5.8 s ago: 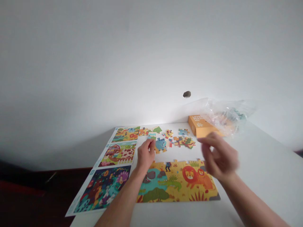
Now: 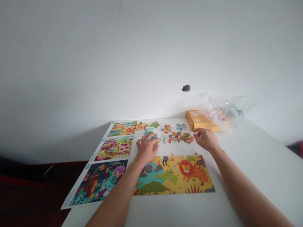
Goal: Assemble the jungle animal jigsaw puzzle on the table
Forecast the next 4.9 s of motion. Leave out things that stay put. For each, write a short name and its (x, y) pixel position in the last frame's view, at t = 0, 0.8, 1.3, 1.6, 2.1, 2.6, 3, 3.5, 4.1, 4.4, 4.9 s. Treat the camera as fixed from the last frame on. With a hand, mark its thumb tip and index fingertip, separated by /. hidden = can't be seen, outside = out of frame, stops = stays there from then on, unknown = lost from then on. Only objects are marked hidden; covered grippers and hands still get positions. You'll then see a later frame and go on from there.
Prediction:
green and yellow tree-branch puzzle piece: (187, 137) (187, 137) (187, 137) (187, 137) (185, 137) (172, 152) (174, 148) (180, 145) (192, 148) stops
left hand: (157, 145)/(160, 141) (159, 148)/(164, 143) (159, 147)/(164, 142) (159, 147)/(164, 143) (160, 146)/(164, 139) (172, 158)/(175, 145) (170, 154)/(168, 146) (169, 153)/(169, 146) (172, 166)/(172, 158) stops
right hand: (196, 134)/(194, 132) (201, 138)/(203, 133) (199, 139)/(198, 135) (188, 139)/(188, 132) (187, 139)/(186, 131) (174, 150)/(173, 141) (178, 143)/(176, 142) (183, 141)/(183, 141) (195, 147)/(198, 145) (195, 150)/(197, 145) (196, 153)/(194, 143)

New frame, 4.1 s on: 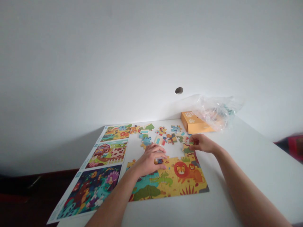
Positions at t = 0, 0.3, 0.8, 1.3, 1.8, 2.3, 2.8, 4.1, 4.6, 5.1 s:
left hand: (167, 169)/(167, 160) (167, 169)/(167, 160) (167, 169)/(168, 160) (167, 169)/(168, 160) (166, 168)/(169, 164) (168, 171)/(169, 167) (168, 170)/(169, 167) (167, 170)/(170, 166) (168, 171)/(170, 166) (151, 147)/(147, 137)
right hand: (189, 148)/(192, 145) (190, 152)/(192, 145) (191, 154)/(189, 144) (188, 154)/(193, 148) (183, 144)/(191, 145) (185, 146)/(193, 146) (183, 148)/(192, 146) (190, 142)/(196, 145) (191, 144)/(195, 145) (189, 139)/(192, 142)

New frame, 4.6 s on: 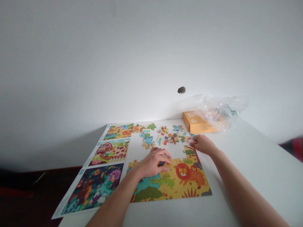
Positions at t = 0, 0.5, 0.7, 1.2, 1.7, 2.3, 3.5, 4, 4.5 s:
pink and teal striped puzzle piece: (162, 141) (162, 141) (162, 141) (162, 142) (162, 144) (161, 148) (161, 143) (160, 143) (158, 143)
left hand: (169, 171)/(172, 166) (152, 146)/(148, 136) (151, 145)/(149, 136) (160, 152)/(163, 146) (156, 148)/(159, 144) (159, 150)/(161, 143) (156, 147)/(162, 142) (154, 147)/(161, 142) (153, 147)/(160, 143)
right hand: (192, 144)/(197, 146) (191, 139)/(194, 142) (190, 138)/(194, 142) (189, 139)/(193, 143) (188, 139)/(192, 143) (189, 137)/(193, 142) (189, 138)/(190, 134) (195, 137)/(197, 133) (193, 139)/(198, 133)

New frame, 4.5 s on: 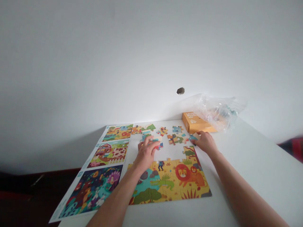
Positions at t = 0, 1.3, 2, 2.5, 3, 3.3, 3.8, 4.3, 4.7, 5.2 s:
light blue puzzle piece with dark markings: (178, 129) (178, 129) (178, 129) (178, 129) (178, 129) (178, 129) (177, 130) (177, 134) (177, 138) (178, 136)
green foliage puzzle piece with pink tab: (179, 140) (177, 140) (176, 152) (179, 151) (179, 152) (177, 143) (171, 144) stops
teal and blue puzzle piece: (193, 138) hidden (199, 140) stops
left hand: (152, 148)/(160, 144) (152, 148)/(159, 144) (165, 165)/(174, 157) (165, 165)/(173, 160) (166, 165)/(173, 160) (165, 165)/(172, 158) (166, 161)/(170, 154) (159, 152)/(163, 150) (148, 145)/(145, 138) (154, 147)/(156, 140)
right hand: (193, 139)/(198, 134) (184, 138)/(182, 136) (180, 144)/(178, 144) (182, 143)/(179, 144) (181, 145)/(178, 145) (181, 140)/(181, 142) (179, 141)/(177, 132) (180, 140)/(179, 136) (183, 141)/(182, 133) (183, 139)/(182, 139)

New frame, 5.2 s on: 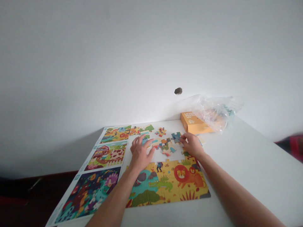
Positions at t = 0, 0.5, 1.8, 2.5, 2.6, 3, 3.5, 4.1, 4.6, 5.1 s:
light blue puzzle piece with dark markings: (177, 137) (175, 141) (177, 153) stops
left hand: (153, 148)/(154, 141) (163, 159)/(166, 149) (169, 171)/(173, 161) stops
right hand: (182, 140)/(181, 140) (179, 146)/(176, 135) (180, 149)/(178, 149) (179, 157)/(178, 148) (179, 157)/(177, 148) (180, 157)/(178, 149) (179, 157)/(177, 149) (179, 157)/(179, 147) (178, 151)/(180, 148) (179, 148)/(182, 148)

